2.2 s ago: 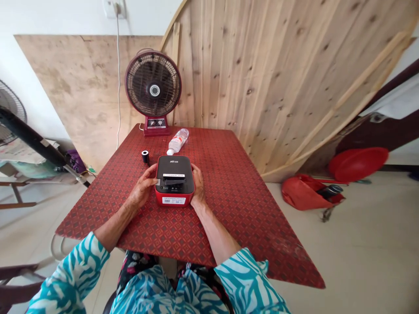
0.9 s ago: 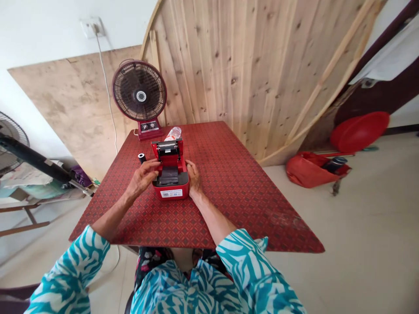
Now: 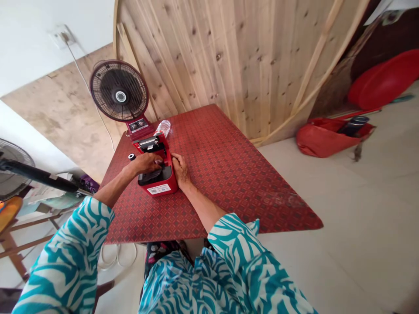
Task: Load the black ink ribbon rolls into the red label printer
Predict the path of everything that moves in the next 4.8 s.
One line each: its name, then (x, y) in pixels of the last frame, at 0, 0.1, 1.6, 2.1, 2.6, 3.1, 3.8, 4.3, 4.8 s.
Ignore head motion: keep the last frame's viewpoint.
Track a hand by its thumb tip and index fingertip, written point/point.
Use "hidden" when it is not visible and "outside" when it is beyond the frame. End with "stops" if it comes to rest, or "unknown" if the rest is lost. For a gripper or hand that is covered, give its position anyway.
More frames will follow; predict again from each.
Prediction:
black ribbon roll with white core: (132, 158) (132, 158) (132, 158) (133, 158) (129, 164) (157, 162) (159, 166) stops
black ribbon roll with white core: (156, 167) (156, 168) (123, 170) stops
left hand: (158, 168)/(162, 167) (158, 168)/(162, 167) (127, 163)/(125, 158) (136, 157)/(134, 153) (129, 164)/(131, 155) (160, 165)/(165, 159) (144, 165)/(146, 162) (156, 171)/(159, 173) (157, 179)/(160, 180)

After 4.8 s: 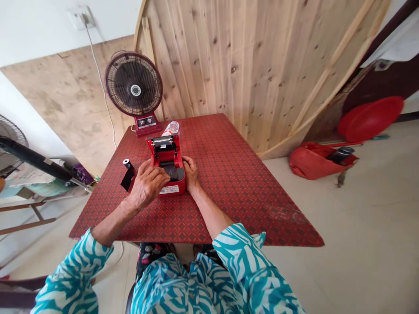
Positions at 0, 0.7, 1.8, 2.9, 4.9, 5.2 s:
left hand: (168, 178)/(170, 179) (166, 188)/(173, 186) (153, 164)/(153, 160) (166, 180)/(166, 179) (154, 176)/(156, 162) (153, 177)/(157, 161)
right hand: (184, 162)/(180, 158) (180, 134)/(174, 138) (181, 159)/(181, 153) (181, 155)/(180, 151) (185, 162)/(183, 158) unknown

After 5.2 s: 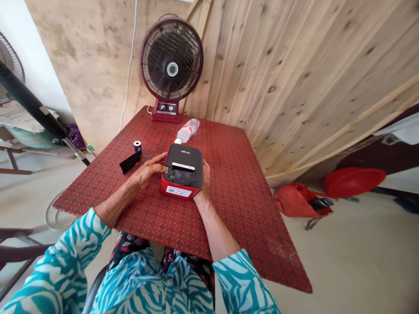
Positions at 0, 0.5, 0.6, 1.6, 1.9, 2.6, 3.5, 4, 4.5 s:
black ribbon roll with white core: hidden (183, 160) (183, 160) (192, 156) (162, 135) (152, 140) stops
black ribbon roll with white core: (137, 147) (137, 147) (137, 147) (137, 147) (137, 147) (137, 147) hidden hidden (168, 160)
left hand: (165, 169)/(171, 152) (165, 170)/(172, 153) (165, 166)/(169, 154) (182, 165)/(187, 160) (158, 142)/(158, 131) (151, 141)/(147, 137) unknown

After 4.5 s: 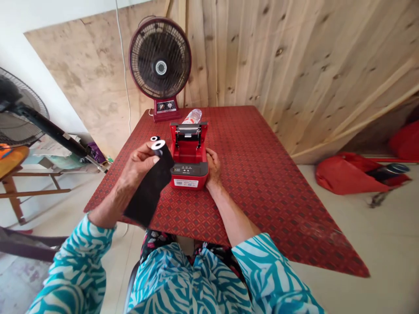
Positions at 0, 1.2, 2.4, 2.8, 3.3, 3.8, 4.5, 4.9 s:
black ribbon roll with white core: (162, 155) (190, 153) (188, 156) (193, 159) (189, 161) (189, 161) (188, 162) (187, 163)
left hand: (166, 153)/(166, 147) (185, 157)/(187, 150) (187, 159)/(192, 158) (187, 174)/(188, 160) (184, 168)/(185, 167) (184, 165)/(183, 167) (188, 175)/(187, 176) (184, 168)/(183, 170)

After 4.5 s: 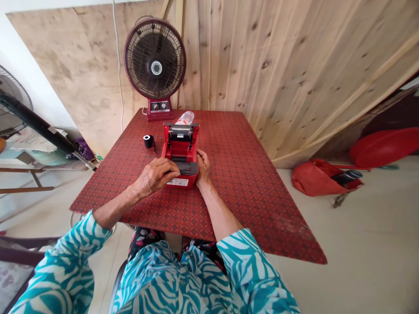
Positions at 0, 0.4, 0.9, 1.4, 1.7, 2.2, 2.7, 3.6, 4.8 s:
left hand: (179, 174)/(178, 174) (176, 167)/(175, 168) (177, 181)/(177, 181) (175, 183)/(177, 181) (163, 154)/(167, 151) (168, 121)/(171, 123) (167, 153)/(165, 139) (165, 152)/(166, 145) (162, 165)/(167, 147)
right hand: (197, 155)/(195, 150) (197, 155)/(194, 150) (196, 155)/(194, 150) (179, 171)/(178, 156) (177, 175)/(177, 157) (176, 175)/(177, 154) (189, 157)/(191, 145) (196, 152)/(197, 144) (199, 156)/(200, 148)

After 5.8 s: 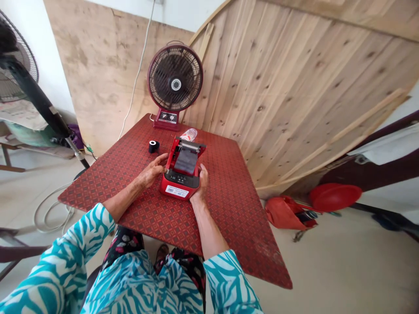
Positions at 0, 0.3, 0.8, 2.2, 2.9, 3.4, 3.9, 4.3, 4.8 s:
black ribbon roll with white core: (153, 147) (153, 147) (153, 147) (153, 147) (153, 147) (153, 147) (153, 147) (155, 143) (180, 151)
black ribbon roll with white core: (185, 162) (185, 162) (187, 165) (152, 138) (145, 149) (144, 143) (146, 145) hidden hidden
left hand: (166, 171)/(172, 155) (166, 170)/(172, 155) (182, 165)/(182, 165) (149, 140)/(151, 129) (144, 153)/(147, 148) (144, 149)/(140, 141) (154, 137)/(152, 135) (153, 144)/(154, 142) (178, 156)/(180, 142)

